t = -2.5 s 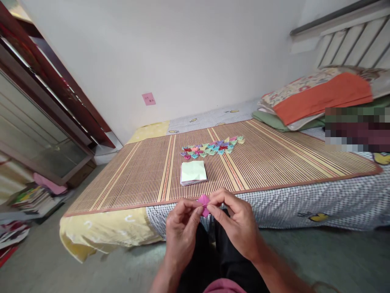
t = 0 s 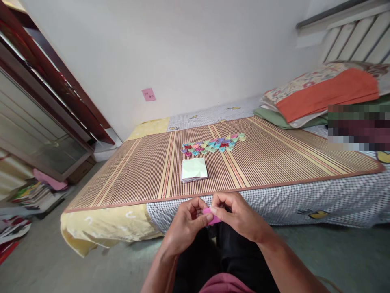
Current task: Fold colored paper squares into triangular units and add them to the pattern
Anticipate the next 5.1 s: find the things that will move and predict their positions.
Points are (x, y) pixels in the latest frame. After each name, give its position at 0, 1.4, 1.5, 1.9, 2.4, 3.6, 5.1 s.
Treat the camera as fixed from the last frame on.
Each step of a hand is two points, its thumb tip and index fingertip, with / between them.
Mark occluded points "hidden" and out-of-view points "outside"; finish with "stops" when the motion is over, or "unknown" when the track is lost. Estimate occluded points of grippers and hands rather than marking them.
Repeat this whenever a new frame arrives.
pink folded paper: (211, 216) (206, 201) (206, 201) stops
left hand: (217, 216)/(209, 216) (206, 203)/(208, 199) (205, 202)/(205, 199) (205, 204)/(203, 200) (204, 200)/(203, 203) (201, 198)/(206, 203) (202, 197)/(203, 199)
right hand: (210, 207)/(218, 217) (215, 200)/(209, 202) (217, 200)/(208, 200) (215, 200)/(204, 198) (211, 199)/(210, 205) (208, 197)/(212, 198) (206, 200)/(206, 205)

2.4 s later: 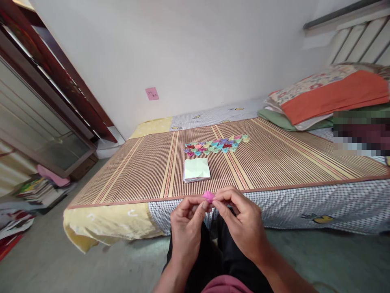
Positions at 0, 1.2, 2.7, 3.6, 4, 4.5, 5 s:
pink folded paper: (208, 197) (209, 197) (209, 199) (214, 210) stops
left hand: (209, 201)/(208, 203) (206, 198)/(210, 204) (207, 197)/(207, 199) (215, 204)/(214, 210) (211, 202)/(211, 207) (208, 202)/(211, 205) (209, 203)/(214, 208)

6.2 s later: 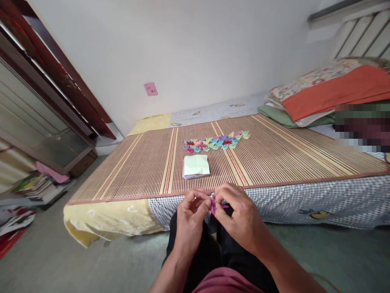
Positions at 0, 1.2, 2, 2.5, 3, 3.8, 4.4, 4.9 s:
pink folded paper: (213, 207) (210, 207) (210, 205) (212, 200) (199, 190) (194, 158) (186, 157) (189, 155)
left hand: (212, 200)/(210, 203) (207, 203)/(207, 198) (213, 199)/(207, 198) (218, 201)/(216, 202) (199, 187)/(200, 188) (194, 149)/(196, 151) (183, 149)/(189, 149) (182, 147)/(190, 147)
right hand: (219, 200)/(220, 210) (216, 201)/(216, 211) (215, 201)/(213, 209) (217, 199)/(215, 208) (203, 187)/(201, 195) (196, 156)/(193, 158) (190, 156)/(187, 157) (194, 154)/(190, 151)

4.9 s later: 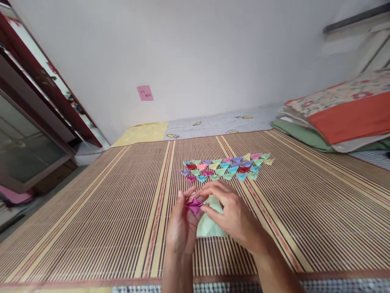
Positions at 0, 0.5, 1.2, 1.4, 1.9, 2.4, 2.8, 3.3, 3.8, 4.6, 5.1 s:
left hand: (183, 190)/(196, 188) (190, 195)/(192, 189) (193, 196)/(192, 192) (192, 196)/(191, 192) (192, 197)/(191, 194) (194, 197)/(192, 194) (196, 198)/(194, 194) (196, 201)/(194, 195) (192, 201)/(192, 201) stops
right hand: (203, 204)/(198, 201) (203, 203)/(198, 205) (198, 205)/(192, 209) (198, 204)/(192, 208) (197, 208)/(187, 212) (196, 210)/(189, 215) (197, 210)/(192, 217) (201, 204)/(202, 212) (205, 202)/(201, 210) (202, 200)/(201, 197) (205, 199)/(204, 203)

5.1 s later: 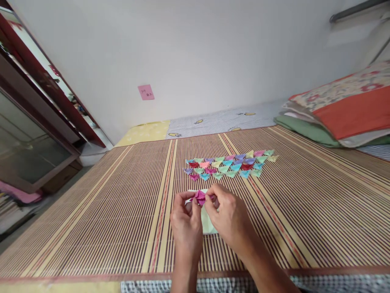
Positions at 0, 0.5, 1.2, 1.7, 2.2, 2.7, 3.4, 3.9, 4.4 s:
pink folded paper: (200, 198) (200, 198) (205, 201) (208, 203) (207, 203) (208, 202) (205, 207) (200, 205) (206, 202)
left hand: (196, 196)/(195, 196) (191, 195)/(192, 196) (200, 197)/(197, 197) (203, 197)/(201, 198) (204, 197)/(200, 199) (195, 193)/(197, 195) (204, 200)/(201, 201) (192, 197)/(191, 200) (195, 192)/(195, 196)
right hand: (209, 196)/(208, 201) (211, 195)/(211, 201) (213, 200)/(209, 204) (213, 197)/(210, 204) (210, 200)/(207, 205) (210, 196)/(210, 205) (204, 200)/(206, 208) (204, 200)/(205, 211) (210, 194)/(208, 204)

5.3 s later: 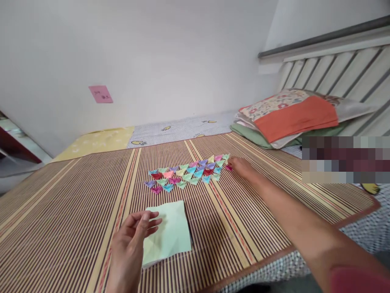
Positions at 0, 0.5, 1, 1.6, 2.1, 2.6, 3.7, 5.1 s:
pale green paper square: (168, 230) (168, 230) (168, 230) (168, 230) (168, 230) (168, 230) (164, 224) (158, 218)
left hand: (149, 212)/(149, 214) (152, 212)/(151, 214) (149, 212)/(149, 215) (144, 213)/(145, 215) (90, 228)/(89, 233) (85, 232)/(82, 235) (104, 224)/(105, 225) (141, 221)/(146, 218)

